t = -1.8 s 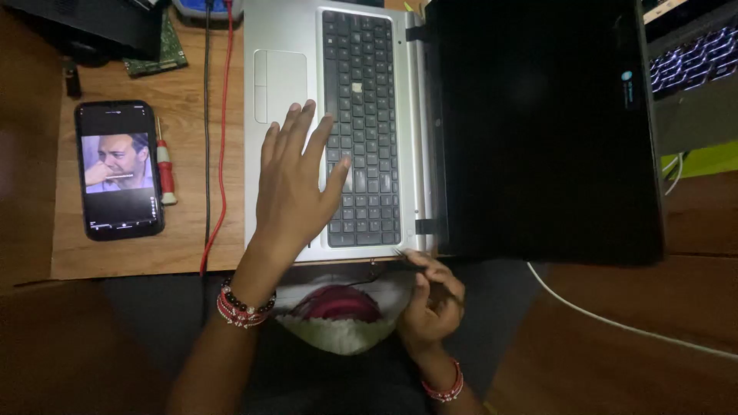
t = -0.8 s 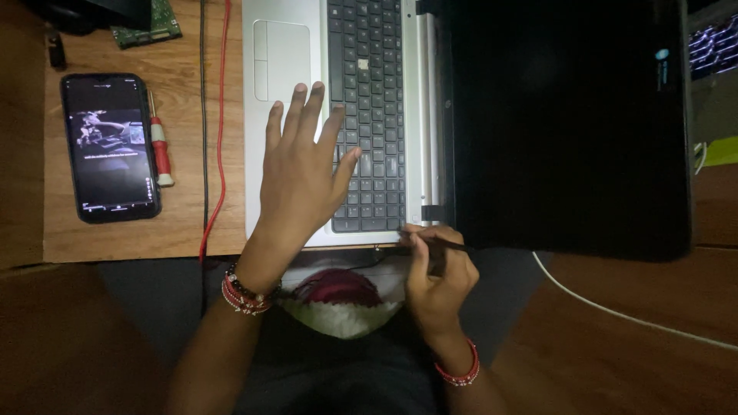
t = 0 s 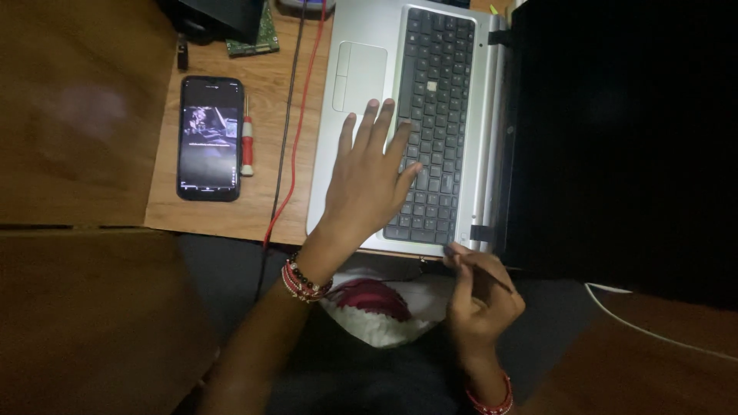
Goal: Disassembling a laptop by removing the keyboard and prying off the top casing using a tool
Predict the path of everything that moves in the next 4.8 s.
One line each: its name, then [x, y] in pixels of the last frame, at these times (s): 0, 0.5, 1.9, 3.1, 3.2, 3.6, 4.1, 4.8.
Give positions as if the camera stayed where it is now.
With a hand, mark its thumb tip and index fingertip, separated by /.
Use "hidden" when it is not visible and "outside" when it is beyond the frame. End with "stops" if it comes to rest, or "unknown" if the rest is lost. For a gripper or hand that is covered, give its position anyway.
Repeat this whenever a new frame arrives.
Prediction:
black tweezers: [480, 271] [480, 291] [458, 295] [460, 297] [466, 299] [483, 312] [489, 306] [496, 280]
left hand: [420, 164]/[409, 122] [421, 163]/[411, 122] [449, 236]/[457, 234] [463, 254]/[469, 228] [455, 250]/[470, 228] [451, 252]/[466, 227] [457, 257]/[478, 177] [471, 265]/[482, 172]
right hand: [465, 259]/[459, 258] [463, 267]/[461, 269] [453, 279]/[443, 278] [452, 277]/[453, 269] [458, 283]/[458, 274] [477, 292]/[475, 270] [456, 273]/[480, 229] [459, 264]/[486, 193]

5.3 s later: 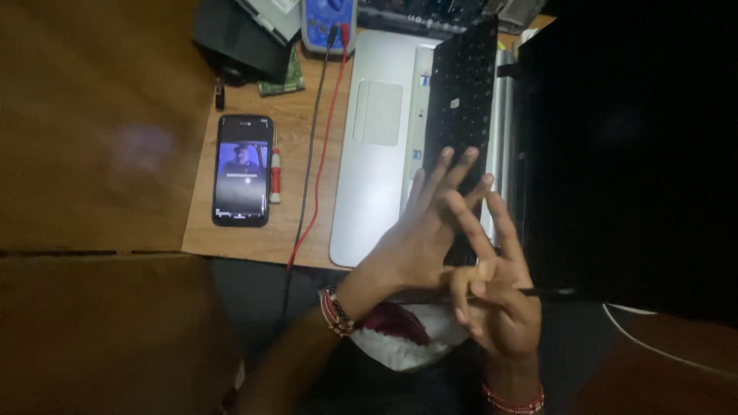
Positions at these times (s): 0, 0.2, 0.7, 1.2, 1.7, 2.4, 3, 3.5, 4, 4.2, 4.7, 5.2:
black laptop keyboard: [457, 144] [447, 137] [438, 123] [437, 121] [423, 126] [423, 130] [423, 130] [423, 129] [421, 129] [422, 131] [423, 129] [419, 121]
black tweezers: [521, 293] [524, 296] [514, 242] [489, 230] [496, 194] [484, 166] [490, 159] [484, 151] [488, 151] [493, 153] [491, 153] [488, 159]
left hand: [490, 291]/[490, 178] [479, 265]/[475, 167] [453, 240]/[449, 142] [460, 237]/[453, 147] [433, 230]/[444, 172] [428, 235]/[438, 174] [426, 232]/[438, 176] [425, 232]/[436, 176] [427, 233]/[436, 176] [429, 233]/[436, 177] [431, 235]/[436, 178] [421, 224]/[393, 139]
right hand: [470, 281]/[492, 193] [485, 280]/[479, 230] [508, 219]/[493, 198] [476, 208]/[463, 194] [459, 169]/[470, 165] [468, 159]/[475, 160] [453, 162]/[460, 165] [452, 159]/[459, 160] [460, 157]/[458, 155] [465, 156]/[461, 145] [461, 156]/[455, 138] [465, 151]/[457, 133]

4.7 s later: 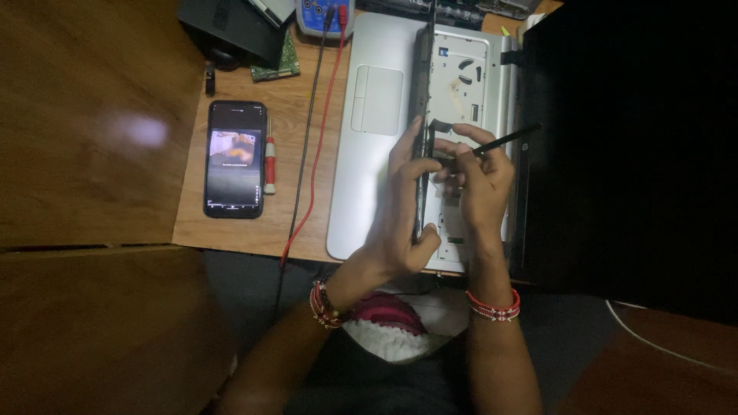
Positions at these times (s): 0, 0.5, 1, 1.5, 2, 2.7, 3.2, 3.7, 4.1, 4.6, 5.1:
black laptop keyboard: [424, 120] [420, 111] [463, 104] [492, 99] [518, 77] [419, 50] [262, 45] outside outside stops
black tweezers: [494, 144] [492, 151] [497, 234] [483, 232] [498, 234] [498, 229] [493, 228] [487, 222] stops
left hand: [432, 231]/[439, 172] [422, 218]/[393, 130] [405, 190]/[392, 123] [422, 195]/[408, 125] [429, 189]/[428, 150] [427, 166]/[412, 141] [329, 125]/[326, 108] [416, 6]/outside outside outside outside
right hand: [463, 147]/[457, 129] [468, 143]/[459, 124] [484, 201]/[477, 180] [454, 203]/[488, 162] [477, 199]/[517, 163] [480, 200]/[496, 173] [472, 200]/[478, 181] [469, 195]/[469, 179] [461, 196]/[459, 181] stops

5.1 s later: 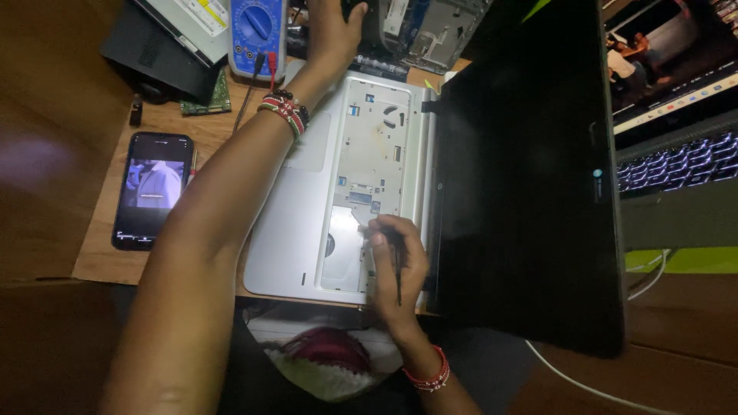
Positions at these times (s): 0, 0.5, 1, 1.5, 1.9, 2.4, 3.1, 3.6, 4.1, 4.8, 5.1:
black tweezers: [398, 264] [420, 275] [414, 268] [431, 287] [425, 280] [421, 277] [428, 270] [428, 259] [406, 256] [397, 254] [416, 147]
left hand: [364, 4]/outside [362, 21]/outside [337, 191]/[343, 170] [333, 203]/[338, 182] [344, 207]/[343, 177] stops
right hand: [378, 236]/[377, 220] [412, 247]/[404, 227] [399, 240]/[413, 243] [421, 271]/[436, 272] [415, 275]/[429, 260] [414, 264]/[426, 254] [419, 248]/[413, 237] [418, 244]/[407, 235] [396, 241]/[396, 237] [384, 237]/[385, 235] [399, 132]/[408, 123]

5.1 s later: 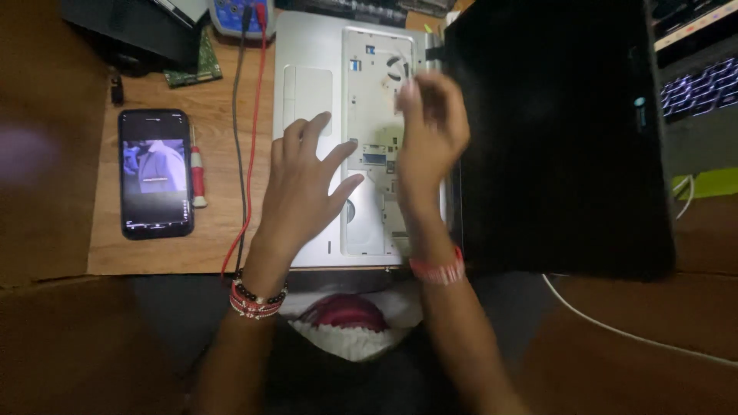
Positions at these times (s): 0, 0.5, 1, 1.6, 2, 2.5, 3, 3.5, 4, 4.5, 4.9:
black tweezers: [429, 101] [408, 36] [406, 38] [415, 43] [411, 43] [421, 39] [423, 29] [424, 30] [432, 166] [399, 184] [406, 185]
right hand: [410, 87]/[419, 76] [401, 30]/[397, 33] [395, 32]/[394, 33] [407, 38]/[408, 39] [404, 39]/[403, 35] [412, 34]/[410, 35] [413, 26]/[411, 17] [402, 13]/outside [407, 147]/[408, 133] [390, 182]/[384, 171] [395, 185]/[390, 174]

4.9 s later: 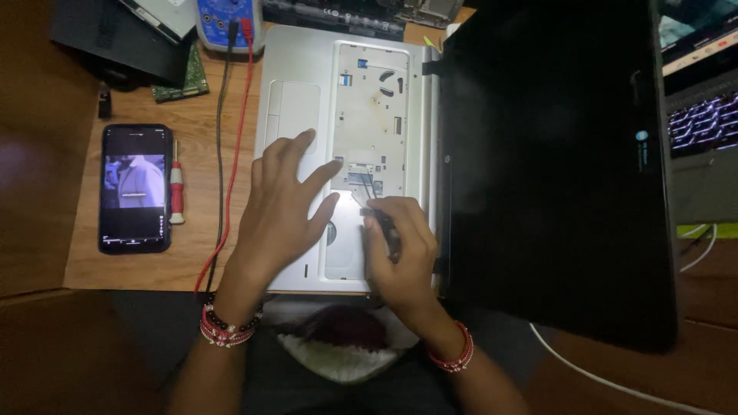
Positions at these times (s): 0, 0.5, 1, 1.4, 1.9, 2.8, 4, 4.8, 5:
black tweezers: [382, 217] [397, 237] [432, 266] [434, 266] [438, 271] [416, 265] [382, 245] stops
left hand: [331, 196]/[337, 171] [333, 199]/[338, 173] [327, 197]/[333, 171] [324, 197]/[330, 172] [325, 195]/[330, 171] [331, 199]/[335, 169] [340, 207]/[343, 200] [338, 206]/[346, 197] [336, 202]/[345, 190]
right hand: [369, 217]/[365, 205] [382, 221]/[382, 216] [421, 238]/[438, 252] [432, 240]/[441, 244] [433, 242]/[438, 241] [398, 228]/[395, 223] [364, 234]/[367, 223] [361, 235]/[356, 224] [362, 237]/[359, 225]

